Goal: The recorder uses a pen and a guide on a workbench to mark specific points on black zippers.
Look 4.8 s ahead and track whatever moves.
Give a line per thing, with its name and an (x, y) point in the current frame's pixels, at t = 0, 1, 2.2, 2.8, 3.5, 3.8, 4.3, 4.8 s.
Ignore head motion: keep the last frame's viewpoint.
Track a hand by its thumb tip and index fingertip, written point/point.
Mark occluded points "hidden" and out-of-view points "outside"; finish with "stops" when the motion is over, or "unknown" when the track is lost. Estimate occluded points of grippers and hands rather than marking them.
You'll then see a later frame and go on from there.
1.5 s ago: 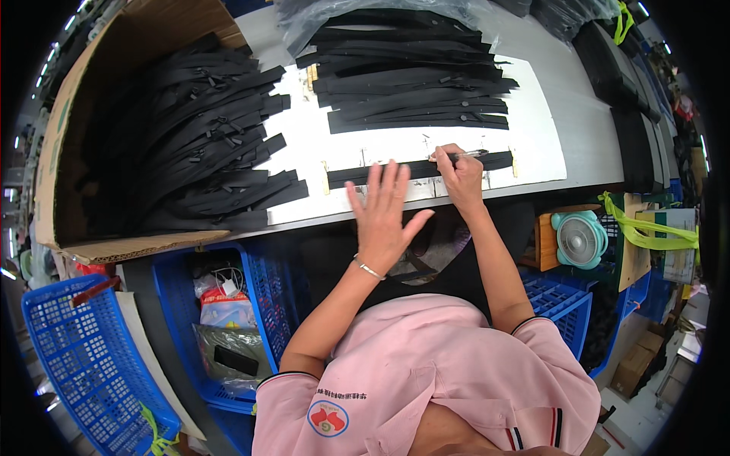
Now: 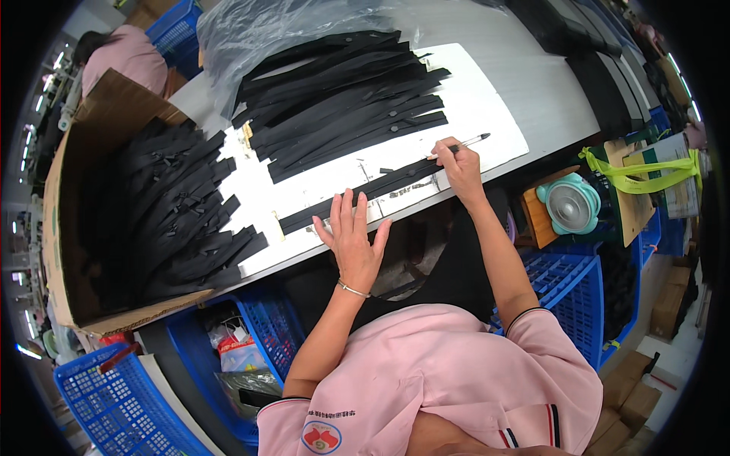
marking pen: (459, 146) (452, 152) (470, 150) (472, 146) (409, 218) (443, 202) (451, 196) (453, 195)
black zipper: (371, 190) (371, 190) (351, 149) (357, 147) stops
black zipper: hidden hidden hidden (194, 250) (313, 229) (358, 210) (371, 192) (373, 185)
right hand: (437, 144)/(433, 153) (430, 148)/(428, 154) (447, 145)/(442, 153) (450, 142)/(444, 149) (391, 199)/(382, 180) (434, 182)/(429, 163) (449, 172)/(449, 154) (452, 171)/(453, 155)

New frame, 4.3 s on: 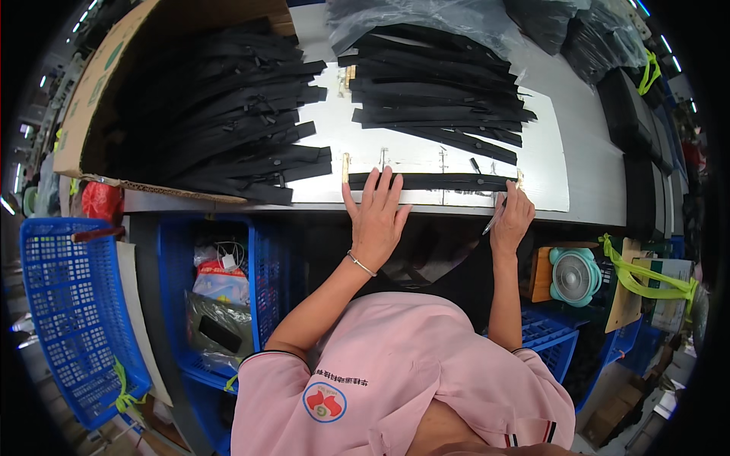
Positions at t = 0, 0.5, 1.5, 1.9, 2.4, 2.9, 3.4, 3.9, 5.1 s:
marking pen: (495, 217) (498, 217) (418, 166) (415, 168) (454, 171) (472, 170) (468, 170) (465, 170) (515, 183)
left hand: (405, 209)/(400, 177) (384, 199)/(378, 170) (387, 198)/(378, 170) (386, 199)/(377, 170) (382, 200)/(376, 172) (417, 205)/(414, 174) (435, 205)/(435, 181) (434, 204)/(434, 180) (480, 189)/(484, 180)
right hand: (501, 196)/(510, 182) (505, 197)/(513, 184) (395, 163)/(396, 164) (392, 167)/(392, 173) (428, 165)/(423, 170) (453, 161)/(450, 167) (452, 162)/(450, 168) (449, 165)/(448, 175) (498, 174)/(493, 179)

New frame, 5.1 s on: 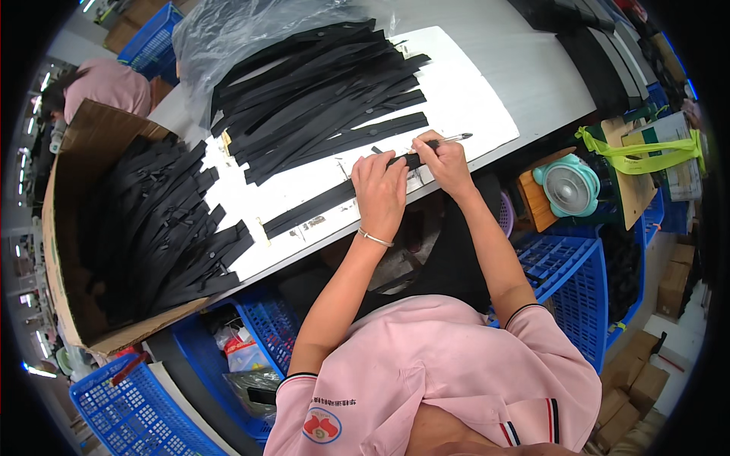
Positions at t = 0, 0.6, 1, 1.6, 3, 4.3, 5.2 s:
marking pen: (440, 141) (437, 146) (441, 147) (460, 140) (434, 193) (446, 189) (326, 191)
black zipper: (348, 190) (348, 190) (348, 189) (323, 136) hidden hidden hidden
black zipper: hidden hidden hidden hidden (327, 193) (343, 193) (349, 191)
left hand: (403, 172)/(402, 160) (404, 172)/(402, 163) (405, 172)/(403, 151) (348, 147)/(339, 120) (386, 161)/(383, 153) (322, 233)/(296, 213) (328, 234)/(301, 214)
right hand: (416, 143)/(416, 150) (417, 148)/(417, 154) (417, 151)/(418, 159) (433, 141)/(430, 149) (413, 162)/(411, 151) (421, 161)/(419, 150) (308, 201)/(313, 200)

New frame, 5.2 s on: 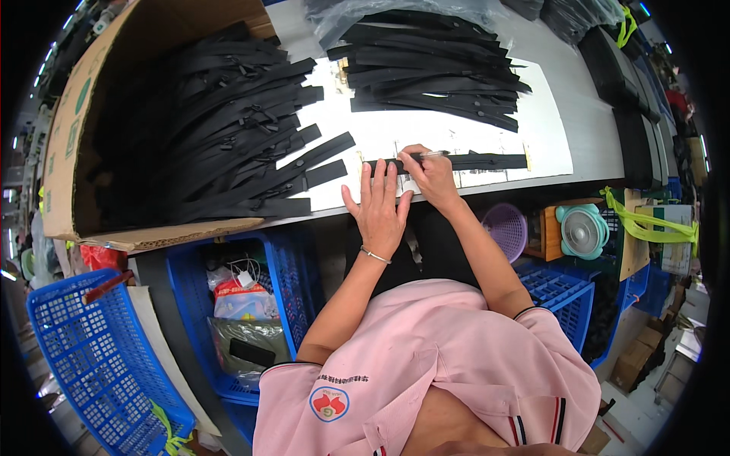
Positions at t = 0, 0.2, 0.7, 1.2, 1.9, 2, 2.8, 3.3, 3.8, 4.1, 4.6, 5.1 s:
marking pen: (423, 155) (424, 155) (447, 152) (477, 148) (467, 150) (468, 151) (522, 146) (512, 148) (513, 150) (524, 152) (534, 152) (532, 150)
black zipper: (447, 162) (447, 162) (447, 162) (447, 162) (447, 162) (447, 162) (447, 162) (447, 162) (447, 162) (449, 163) (440, 117) (445, 125)
left hand: (408, 194)/(392, 166) (407, 194)/(391, 166) (405, 194)/(388, 166) (402, 194)/(387, 167) (443, 169)/(442, 164) (443, 169)/(442, 164) (468, 169)/(470, 161) (489, 166)/(491, 159) (489, 165)/(490, 159) (483, 177)/(487, 159) (471, 137)/(468, 117) (323, 154)/(313, 148)
right hand: (404, 157)/(404, 159) (405, 160)/(406, 164) (428, 157)/(424, 162) (458, 147)/(458, 151) (454, 155)/(454, 159) (454, 156)/(454, 161) (505, 144)/(500, 149) (499, 145)/(496, 149) (498, 152)/(496, 156) (507, 150)/(502, 158) (515, 146)/(509, 148) (514, 144)/(509, 148)

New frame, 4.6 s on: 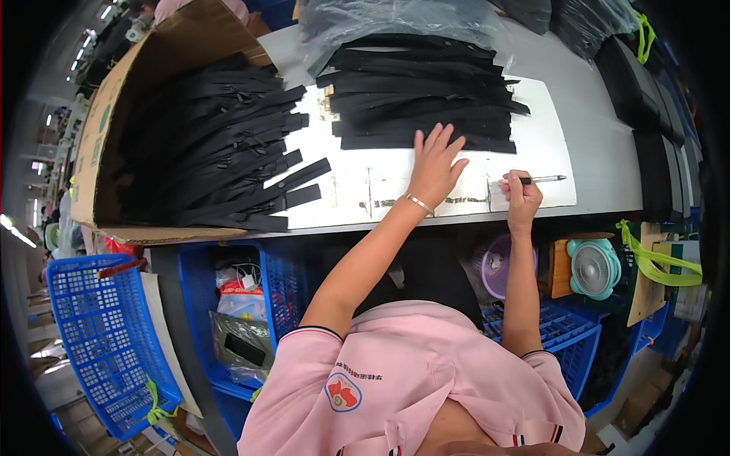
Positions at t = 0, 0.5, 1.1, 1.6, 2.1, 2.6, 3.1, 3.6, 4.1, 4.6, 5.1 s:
marking pen: (533, 180) (530, 178) (463, 228) (510, 230) (476, 208) (409, 177) (407, 180) (408, 180) (470, 171) (460, 174) (457, 176)
black zipper: (262, 195) (266, 189) (382, 187) (429, 187) stops
left hand: (461, 163)/(458, 142) (314, 175)/(305, 168) (443, 200)/(443, 178) (399, 217)/(385, 185) (387, 215)/(374, 187) unknown
right hand: (511, 174)/(505, 176) (510, 172)/(504, 176) (472, 199)/(473, 182) (507, 208)/(516, 186) (454, 183)/(455, 169) (386, 180)/(387, 180) (385, 182)/(386, 184) (387, 187)/(386, 192) (449, 168)/(445, 173) (444, 170)/(441, 175) (441, 177)/(439, 183)

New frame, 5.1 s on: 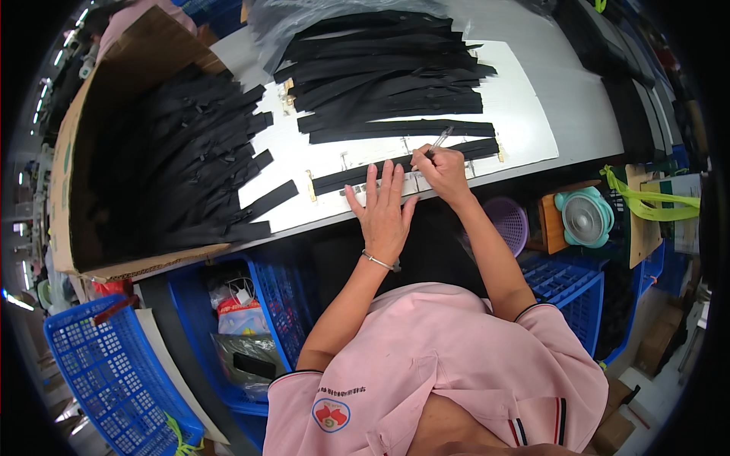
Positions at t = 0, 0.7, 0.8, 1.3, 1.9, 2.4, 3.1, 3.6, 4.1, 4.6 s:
marking pen: (432, 148) (492, 134) (488, 133) (486, 139) (500, 140) (506, 137) (503, 135) (502, 132) (504, 122) (486, 138)
black zipper: (405, 163) (405, 163) (405, 163) (405, 163) (401, 160) (390, 123) stops
black zipper: (209, 234) (209, 234) (209, 234) (209, 234) (209, 234) (209, 234) (209, 234) (225, 241) (224, 233) (321, 198)
left hand: (414, 199)/(400, 168) (427, 190)/(417, 161) (443, 176)/(439, 157) (454, 164)/(453, 155) (456, 155)/(453, 127) (380, 156)/(377, 126) (322, 156)/(322, 154) (278, 239)/(277, 216) (276, 206)/(275, 200) (395, 166)/(394, 154)
right hand: (416, 152)/(415, 159) (474, 131)/(468, 141) (471, 132)/(466, 141) (469, 136)/(465, 143) (483, 140)/(479, 152) (488, 132)/(479, 140) (484, 131)/(476, 138) (485, 128)/(478, 135) (487, 121)/(481, 127) (471, 133)/(468, 123)

